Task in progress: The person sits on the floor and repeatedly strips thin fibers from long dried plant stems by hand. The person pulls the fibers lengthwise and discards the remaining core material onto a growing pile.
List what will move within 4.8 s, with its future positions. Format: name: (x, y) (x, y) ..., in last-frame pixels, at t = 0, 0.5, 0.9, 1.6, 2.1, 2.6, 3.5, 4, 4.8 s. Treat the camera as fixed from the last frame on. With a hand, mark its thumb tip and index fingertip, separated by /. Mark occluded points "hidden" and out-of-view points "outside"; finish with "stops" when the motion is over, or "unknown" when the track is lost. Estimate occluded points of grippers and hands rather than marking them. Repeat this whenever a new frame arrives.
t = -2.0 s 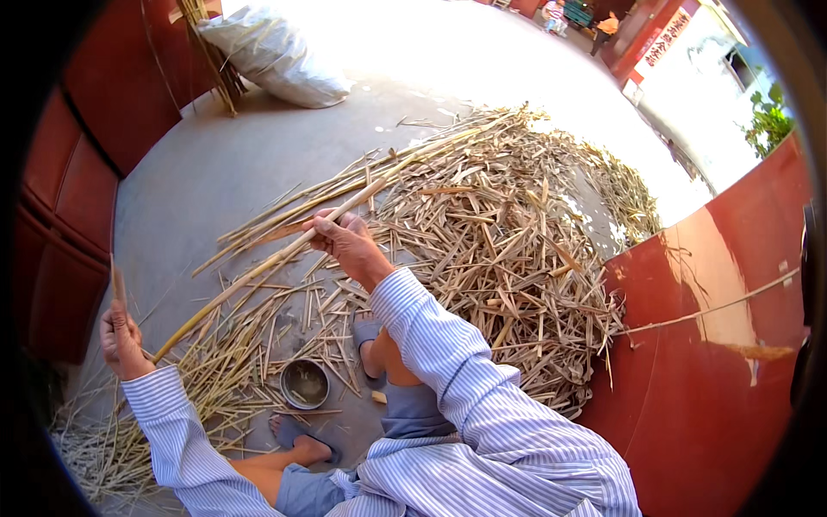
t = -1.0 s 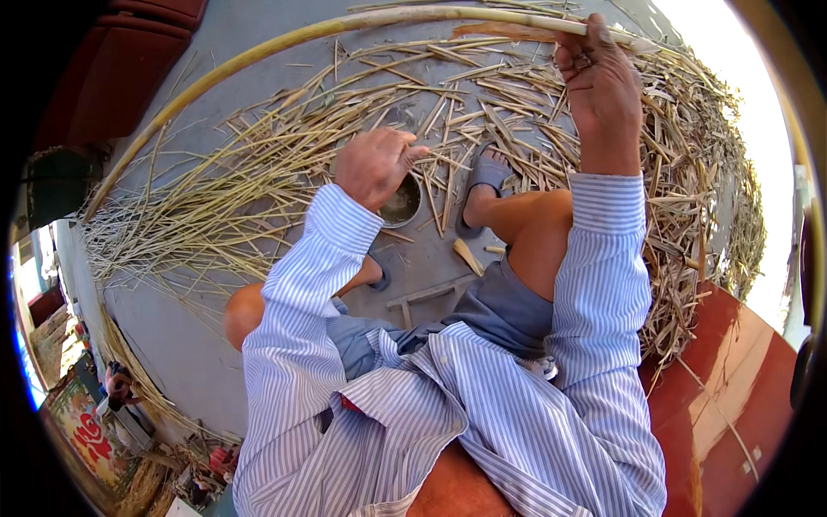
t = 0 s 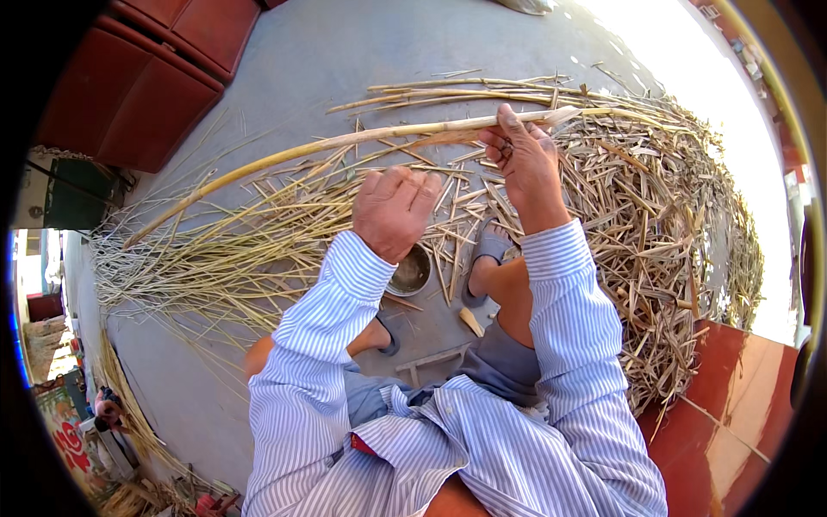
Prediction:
long dried plant stem: (388, 133) (458, 133) (438, 143) (395, 142) (390, 146) (355, 161) (360, 139) (400, 133) (415, 137)
left hand: (434, 191)/(434, 173) (432, 145)/(403, 154) (355, 161)/(339, 162) (370, 158)/(351, 158) (350, 176)/(328, 175) (308, 187)/(287, 186) (352, 147)/(338, 139) (396, 133)/(372, 126) (343, 162)/(326, 164)
right hand: (509, 108)/(500, 117) (515, 109)/(498, 111) (583, 116)/(568, 109) (554, 128)/(538, 128) (513, 102)/(506, 108) (557, 111)/(547, 116) (495, 94)/(489, 107) (455, 107)/(445, 118) (553, 104)/(543, 107)

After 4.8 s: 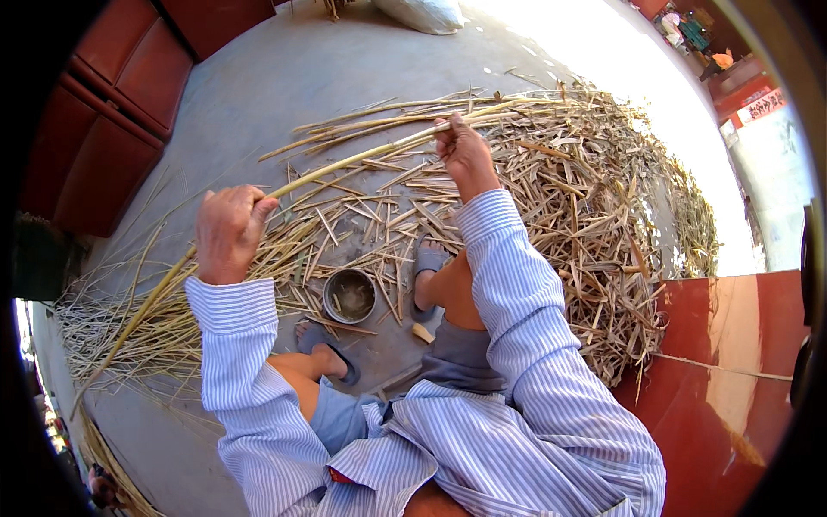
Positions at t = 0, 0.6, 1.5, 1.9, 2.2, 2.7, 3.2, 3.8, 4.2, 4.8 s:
long dried plant stem: (329, 169) (305, 174) (301, 178) (288, 179) (277, 183) (285, 185) (289, 185) (268, 190) (327, 188) (325, 212)
left hand: (269, 200)/(255, 205) (244, 212)/(235, 215) (284, 193)/(272, 196) (275, 193)/(258, 198) (263, 198)/(250, 201) (250, 214)/(241, 216) (275, 204)/(263, 210) (219, 238)/(207, 242) (250, 255)/(238, 252) (246, 277)/(235, 277)
right hand: (453, 114)/(444, 119) (470, 122)/(462, 125) (388, 124)/(376, 129) (379, 134)/(379, 146) (458, 124)/(449, 133) (394, 121)/(380, 126) (382, 119)/(368, 125) (498, 126)/(489, 127) (445, 116)/(438, 121) (534, 118)/(524, 124)

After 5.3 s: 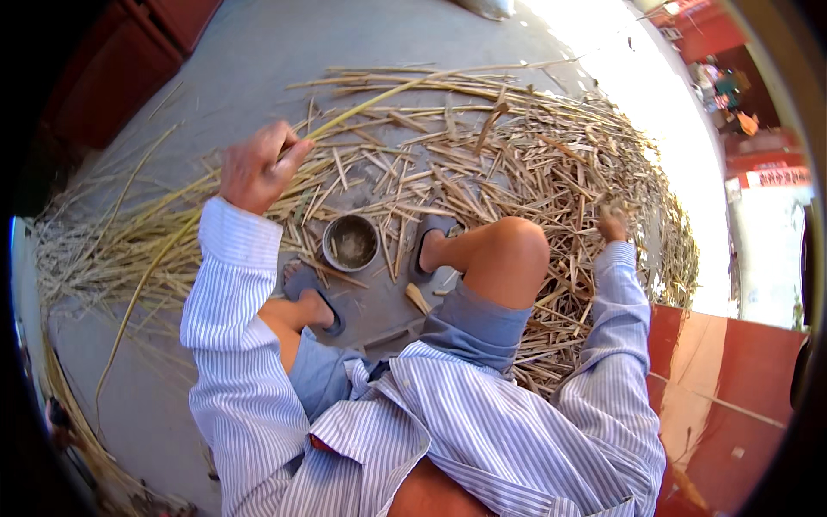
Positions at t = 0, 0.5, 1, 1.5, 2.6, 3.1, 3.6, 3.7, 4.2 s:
long dried plant stem: (323, 128) (317, 136) (238, 220) (317, 132) (347, 112) (371, 110) (426, 89) (399, 96) (379, 106)
left hand: (309, 144)/(289, 147) (316, 149)/(295, 152) (330, 177)/(317, 168) (294, 157)/(277, 155) (279, 144)/(271, 141) (281, 151)/(273, 148) (273, 136)/(266, 131) (312, 130)/(307, 124) (338, 124)/(331, 125)
right hand: (600, 211)/(603, 204) (365, 221)/(370, 216) (353, 228)/(358, 225) (427, 64)/(417, 57) (512, 65)/(497, 67) (508, 69)/(494, 67) (475, 63)/(465, 73) (441, 72)/(432, 81) (533, 72)/(520, 74)

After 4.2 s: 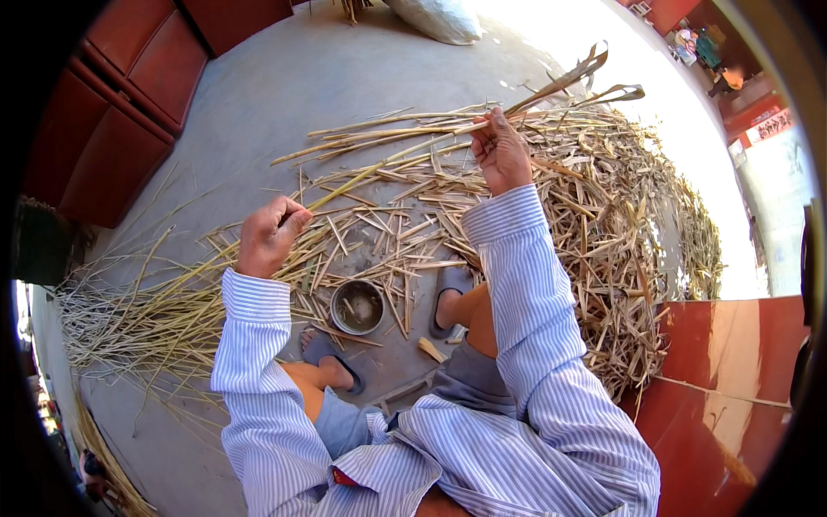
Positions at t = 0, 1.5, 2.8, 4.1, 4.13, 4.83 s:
long dried plant stem: (339, 191) (346, 172) (344, 185) (332, 194) (333, 193) (369, 179)
left hand: (305, 216)/(300, 217) (331, 185)/(323, 187) (318, 193)/(313, 193) (285, 217)/(280, 221) (286, 217)/(281, 220) (363, 194)/(353, 188)
right hand: (488, 111)/(476, 116) (440, 123)/(433, 120) (513, 121)/(505, 124) (493, 119)/(479, 121) (484, 119)/(471, 120) (410, 142)/(405, 153)

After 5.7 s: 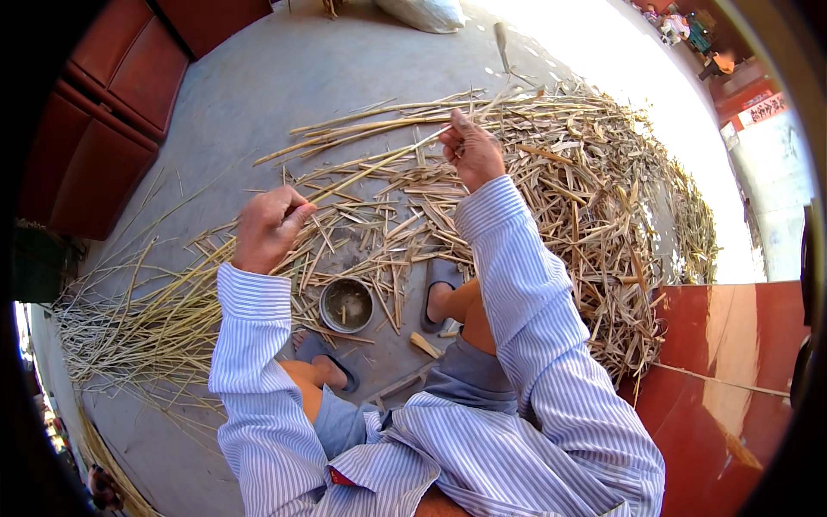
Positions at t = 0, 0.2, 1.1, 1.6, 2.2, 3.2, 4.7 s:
long dried plant stem: (331, 190) (311, 201) (302, 204) (297, 207) (310, 204) (205, 195) hidden
left hand: (306, 210)/(297, 209) (279, 220)/(272, 221) (254, 230)/(247, 232) (256, 232)/(249, 233) (292, 219)/(279, 219) (229, 221)/(228, 225) (281, 303)/(276, 276)
right hand: (462, 112)/(457, 122) (510, 114)/(506, 122) (507, 118)/(502, 124) (461, 131)/(465, 126) (529, 158)/(524, 165) (492, 162)/(489, 166) (341, 180)/(345, 168)

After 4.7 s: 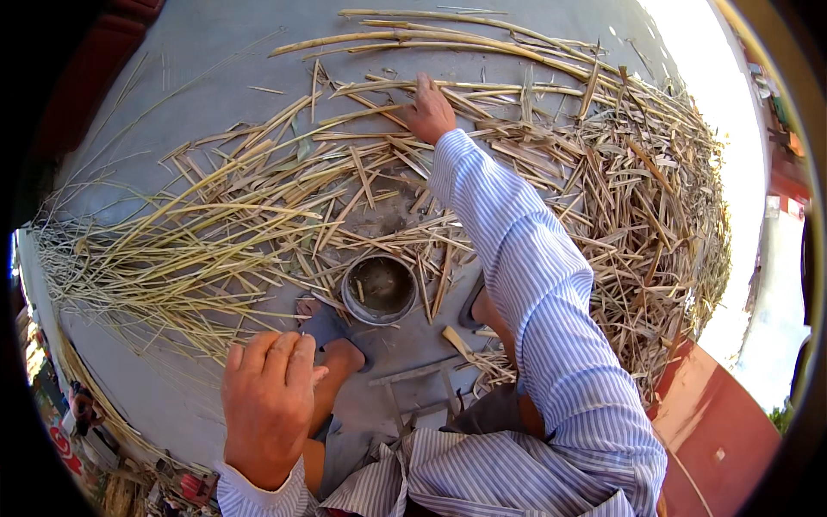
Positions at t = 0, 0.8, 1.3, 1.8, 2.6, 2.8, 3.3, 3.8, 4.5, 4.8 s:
long dried plant stem: (472, 87) (651, 280) (663, 291) (625, 250) (603, 203) (613, 212) (537, 176) (601, 210) (600, 198) (564, 228)
left hand: (315, 378)/(307, 339) (414, 287)/(412, 251) (499, 450)/(486, 454) (553, 341)/(507, 323) (478, 283)/(421, 260) (495, 298)/(415, 271) (596, 247)/(547, 198) (545, 314)/(490, 295) (479, 383)/(403, 365) (441, 410)/(377, 402)
right hand: (408, 103)/(417, 86) (495, 294)/(505, 266) (695, 216)/(684, 207) (669, 197)/(648, 193) (661, 177)/(649, 154) (667, 183)/(656, 160) (615, 177)/(599, 174) (661, 172)/(645, 167) (682, 188)/(677, 183) (669, 173)/(653, 161)

